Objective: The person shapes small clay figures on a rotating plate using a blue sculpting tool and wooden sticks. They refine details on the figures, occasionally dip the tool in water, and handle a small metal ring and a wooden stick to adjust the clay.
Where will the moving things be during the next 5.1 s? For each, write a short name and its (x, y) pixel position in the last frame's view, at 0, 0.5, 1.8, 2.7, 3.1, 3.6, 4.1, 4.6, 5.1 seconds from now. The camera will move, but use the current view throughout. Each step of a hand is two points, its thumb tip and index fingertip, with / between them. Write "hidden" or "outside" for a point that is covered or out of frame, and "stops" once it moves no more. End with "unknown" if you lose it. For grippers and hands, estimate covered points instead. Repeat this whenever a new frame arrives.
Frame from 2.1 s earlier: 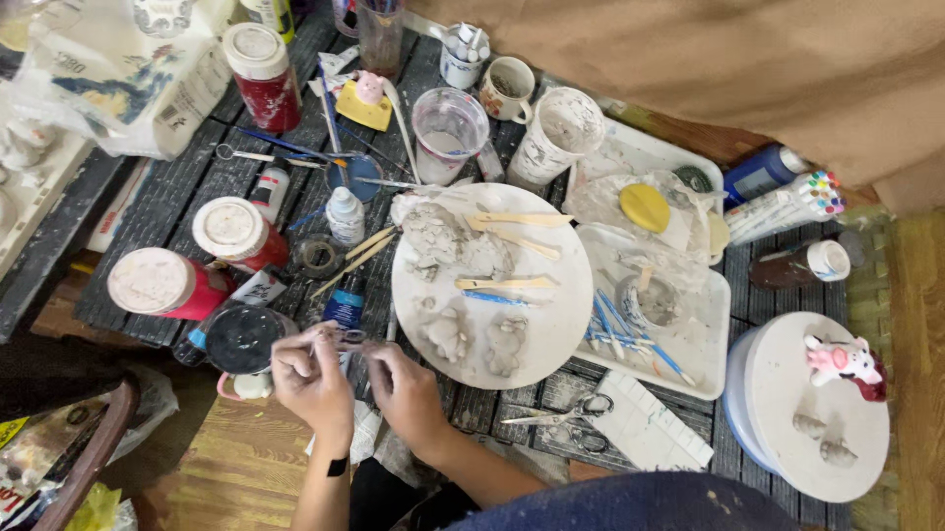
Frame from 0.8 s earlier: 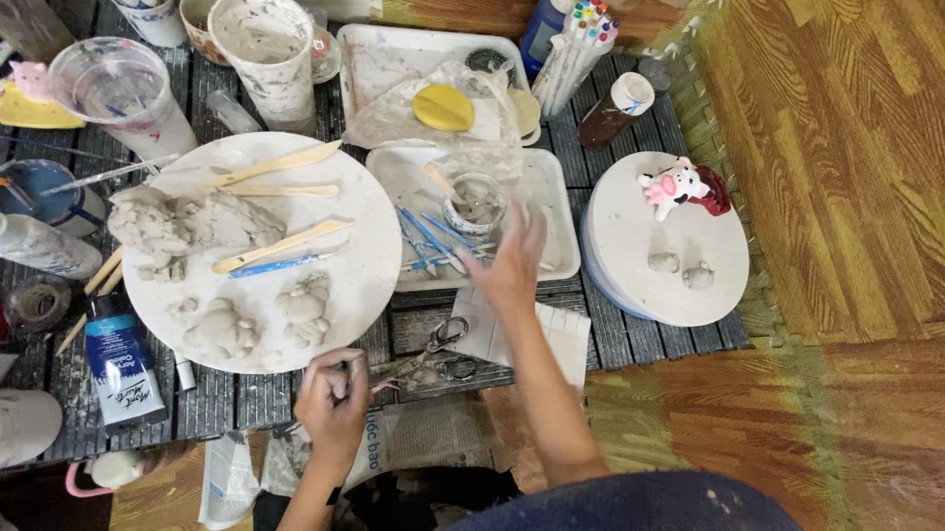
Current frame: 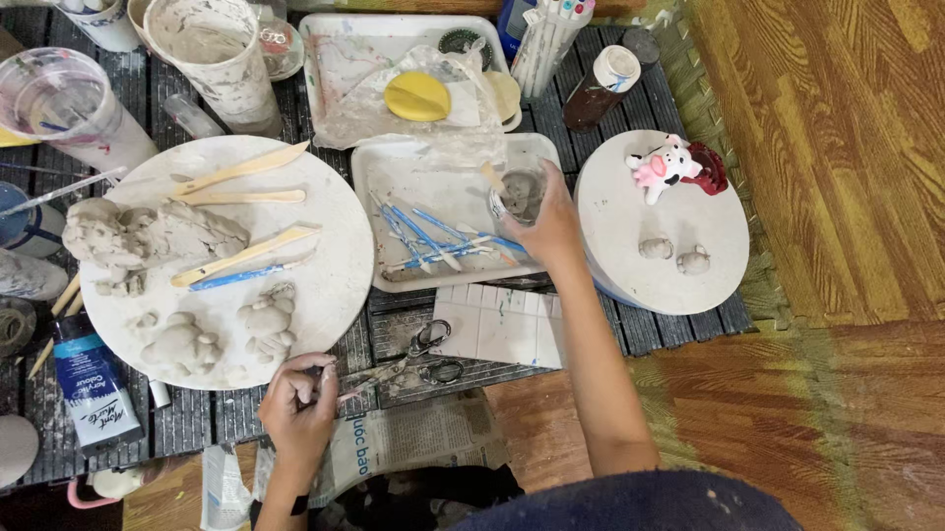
thin wooden sculpting stick: hidden hidden (404, 398) (456, 419) (467, 424) (483, 419) (468, 456) (452, 464) (449, 479)
small metal ring tool: hidden hidden hidden (388, 428) (393, 430) (392, 425) (387, 425) (384, 425) (393, 446)
left hand: (328, 365)/(305, 396) (342, 378)/(316, 401) (334, 400)/(309, 424) (368, 427)/(340, 439) (375, 430)/(347, 442) (378, 431)/(345, 452) (381, 434)/(341, 461) (382, 433)/(338, 476) (390, 451)/(350, 486)
right hand: (503, 214)/(546, 157) (436, 274)/(422, 249) (410, 380)/(415, 357) (410, 431)/(414, 421) (416, 422)/(422, 424) (433, 421)/(433, 418) (410, 434)/(418, 429) (399, 436)/(404, 426) (406, 461)/(417, 451)

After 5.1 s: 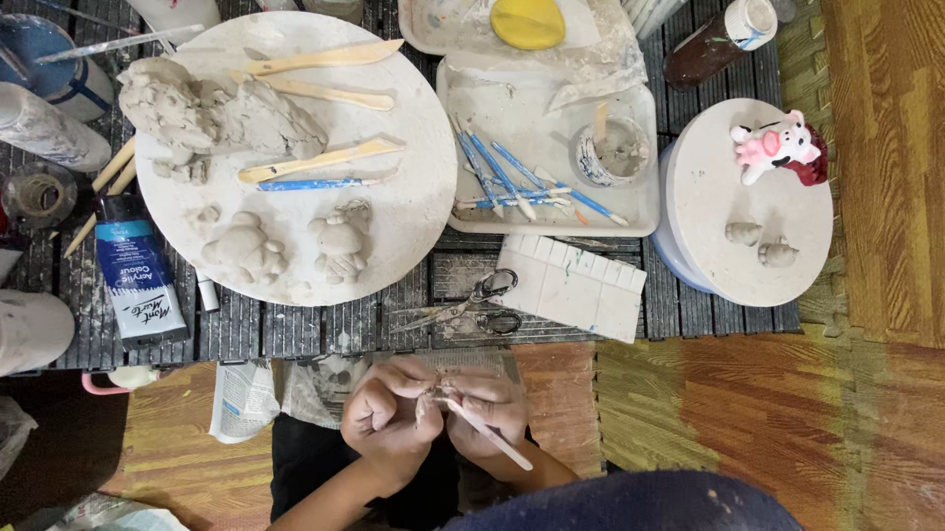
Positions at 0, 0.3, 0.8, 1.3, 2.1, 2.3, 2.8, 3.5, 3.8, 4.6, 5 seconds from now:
thin wooden sculpting stick: (490, 434) (492, 445) (506, 431) (502, 433) (487, 444) (491, 440) (515, 396) (518, 422) (509, 439) (515, 394) (517, 406)
small metal ring tool: (439, 391) (445, 405) (453, 402) (447, 396) (449, 402) (449, 400) (454, 398) (457, 399) (453, 406) (452, 403) (452, 398)
left hand: (436, 396)/(393, 423) (441, 403)/(397, 420) (446, 404)/(411, 410) (436, 396)/(400, 410) (440, 403)/(400, 418) (440, 399)/(400, 413) (441, 395)/(397, 406) (448, 400)/(403, 422) (448, 409)/(403, 440) (443, 402)/(398, 426) (446, 403)/(399, 433)
right hand: (447, 408)/(461, 400) (448, 414)/(477, 419) (482, 415)/(484, 410) (459, 415)/(484, 403) (452, 421)/(469, 417) (452, 416)/(475, 413) (481, 390)/(498, 384) (471, 402)/(494, 396) (464, 413)/(478, 407) (475, 392)/(492, 385) (469, 390)/(487, 388)

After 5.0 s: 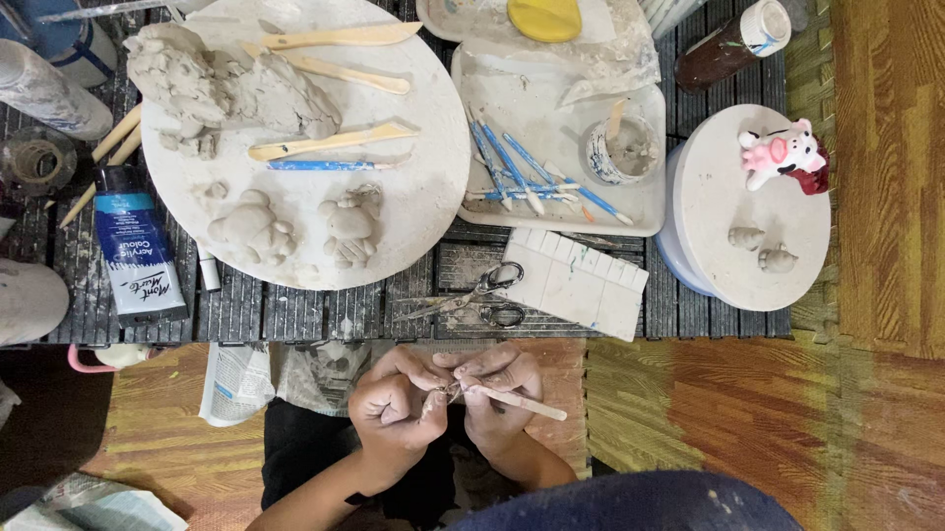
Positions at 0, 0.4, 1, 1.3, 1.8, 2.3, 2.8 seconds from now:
thin wooden sculpting stick: (518, 400) (514, 398) (516, 351) (512, 360) (516, 365) (527, 281) hidden
small metal ring tool: (453, 389) (450, 392) (432, 365) (437, 353) (440, 350) (369, 330) (281, 307)
left hand: (446, 394)/(398, 422) (441, 391)/(395, 411) (428, 365)/(383, 387) (431, 359)/(386, 386) (428, 359)/(382, 381) (354, 338)/(330, 361) (246, 326)/(219, 293)
right hand: (471, 382)/(489, 381) (470, 386)/(489, 381) (471, 338)/(456, 329) (449, 358)/(459, 328) (450, 356)/(470, 334) (521, 247)/(526, 229) (553, 243)/(581, 188)

